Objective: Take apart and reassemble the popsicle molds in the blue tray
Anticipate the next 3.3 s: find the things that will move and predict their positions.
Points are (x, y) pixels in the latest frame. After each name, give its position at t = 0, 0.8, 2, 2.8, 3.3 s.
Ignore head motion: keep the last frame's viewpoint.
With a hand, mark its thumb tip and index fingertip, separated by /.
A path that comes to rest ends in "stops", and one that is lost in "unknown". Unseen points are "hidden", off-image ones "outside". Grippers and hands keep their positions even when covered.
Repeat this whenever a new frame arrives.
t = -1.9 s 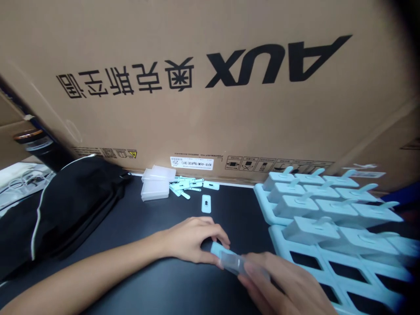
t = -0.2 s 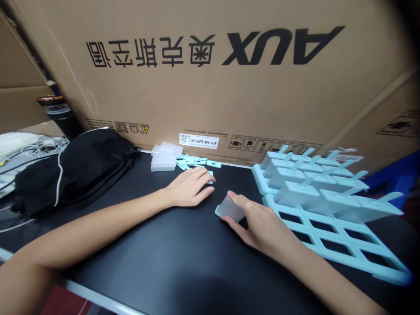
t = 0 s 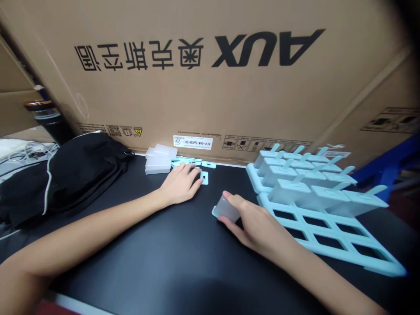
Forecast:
translucent popsicle mold cup: (227, 208) (234, 212) (228, 217) (237, 224) (258, 226)
light blue slotted mold lid: (215, 212) (220, 218) (213, 207) (221, 217) (244, 204)
light blue popsicle stick: hidden (200, 190) (206, 203) (212, 216) (238, 193)
left hand: (202, 180)/(201, 172) (199, 189)/(204, 186) (207, 206)/(205, 191) (210, 219)/(216, 186) (231, 242)/(235, 212)
right hand: (224, 216)/(220, 194) (234, 220)/(231, 195) (233, 218)/(254, 225) (240, 220)/(244, 215) (252, 214)/(246, 190)

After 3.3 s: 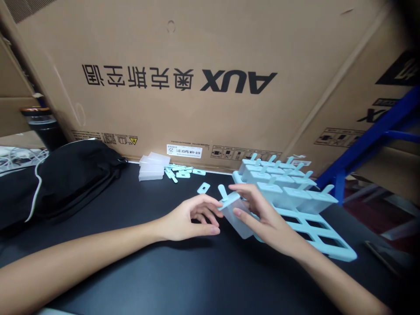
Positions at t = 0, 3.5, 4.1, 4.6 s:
translucent popsicle mold cup: (240, 219) hidden (318, 213) hidden
left hand: (219, 234)/(221, 208) (209, 232)/(215, 237) stops

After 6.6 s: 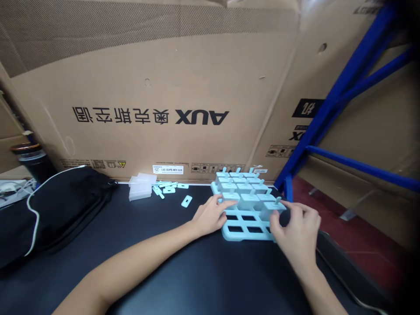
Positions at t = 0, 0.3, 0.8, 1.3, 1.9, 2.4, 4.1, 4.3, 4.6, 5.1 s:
translucent popsicle mold cup: (140, 191) (140, 191) (140, 191) (140, 191) (140, 191) (141, 190) (152, 210) (167, 212) (196, 212) (199, 206)
light blue slotted mold lid: (186, 201) (186, 201) (186, 201) (186, 201) (186, 201) (186, 201) (186, 201) (186, 201) (187, 207) (190, 219)
left hand: (224, 214)/(235, 202) (222, 212)/(236, 199) (233, 213)/(244, 199) (236, 205)/(243, 199) (237, 208)/(245, 201) (141, 197)/(141, 189) (148, 213)/(150, 210) (158, 214)/(163, 213) (189, 213)/(187, 209) (189, 221)/(188, 206)
right hand: (274, 210)/(279, 202) (268, 206)/(280, 197) (256, 210)/(277, 196) (256, 211)/(279, 199) (255, 213)/(281, 199) (215, 209)/(213, 196) unknown

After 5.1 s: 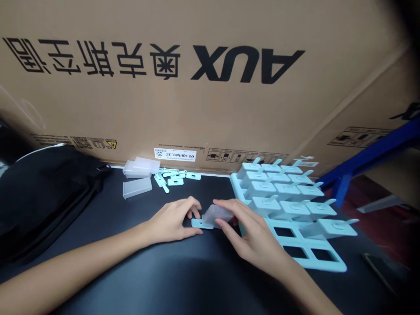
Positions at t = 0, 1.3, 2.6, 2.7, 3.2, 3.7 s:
translucent popsicle mold cup: (217, 215) (202, 218) (216, 212) (235, 205) (236, 207) (216, 215)
light blue slotted mold lid: (201, 224) (194, 224) (202, 216) (213, 207) (214, 211) (195, 211)
light blue popsicle stick: hidden hidden (190, 190) (195, 209) (195, 209) (186, 210)
left hand: (202, 234)/(200, 213) (185, 193)/(182, 187) (179, 196)/(184, 197) (183, 212)/(187, 214) (188, 210)/(179, 208) (189, 216)/(180, 206)
right hand: (221, 222)/(213, 205) (204, 228)/(199, 210) (218, 221)/(217, 204) (227, 215)/(236, 196) (228, 213)/(246, 195) (210, 222)/(219, 199)

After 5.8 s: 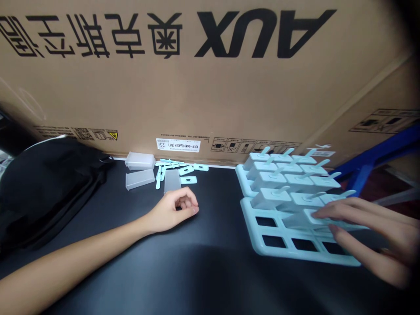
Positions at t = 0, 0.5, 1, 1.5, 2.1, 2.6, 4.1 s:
translucent popsicle mold cup: (172, 180) (169, 176) (183, 188) (193, 234) (187, 251) (180, 225) (185, 233)
light blue slotted mold lid: (188, 179) (188, 179) (188, 179) (205, 188) (209, 211) (205, 219) (192, 238)
left hand: (200, 210)/(194, 208) (186, 203)/(189, 197) (189, 207)/(193, 206) (198, 252)/(208, 239) (197, 278)/(196, 236) (201, 254)/(196, 203) (198, 271)/(200, 238)

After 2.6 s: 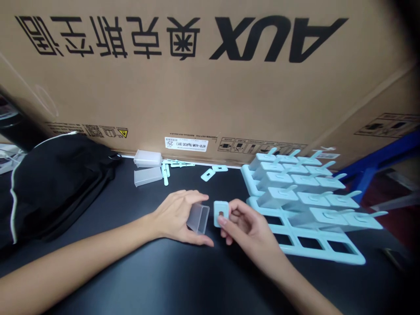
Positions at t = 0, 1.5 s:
translucent popsicle mold cup: (198, 218) (199, 227)
light blue slotted mold lid: (221, 214) (207, 232)
left hand: (213, 248)/(208, 200) (208, 265)/(208, 234)
right hand: (215, 218)/(223, 221) (166, 176)/(171, 176)

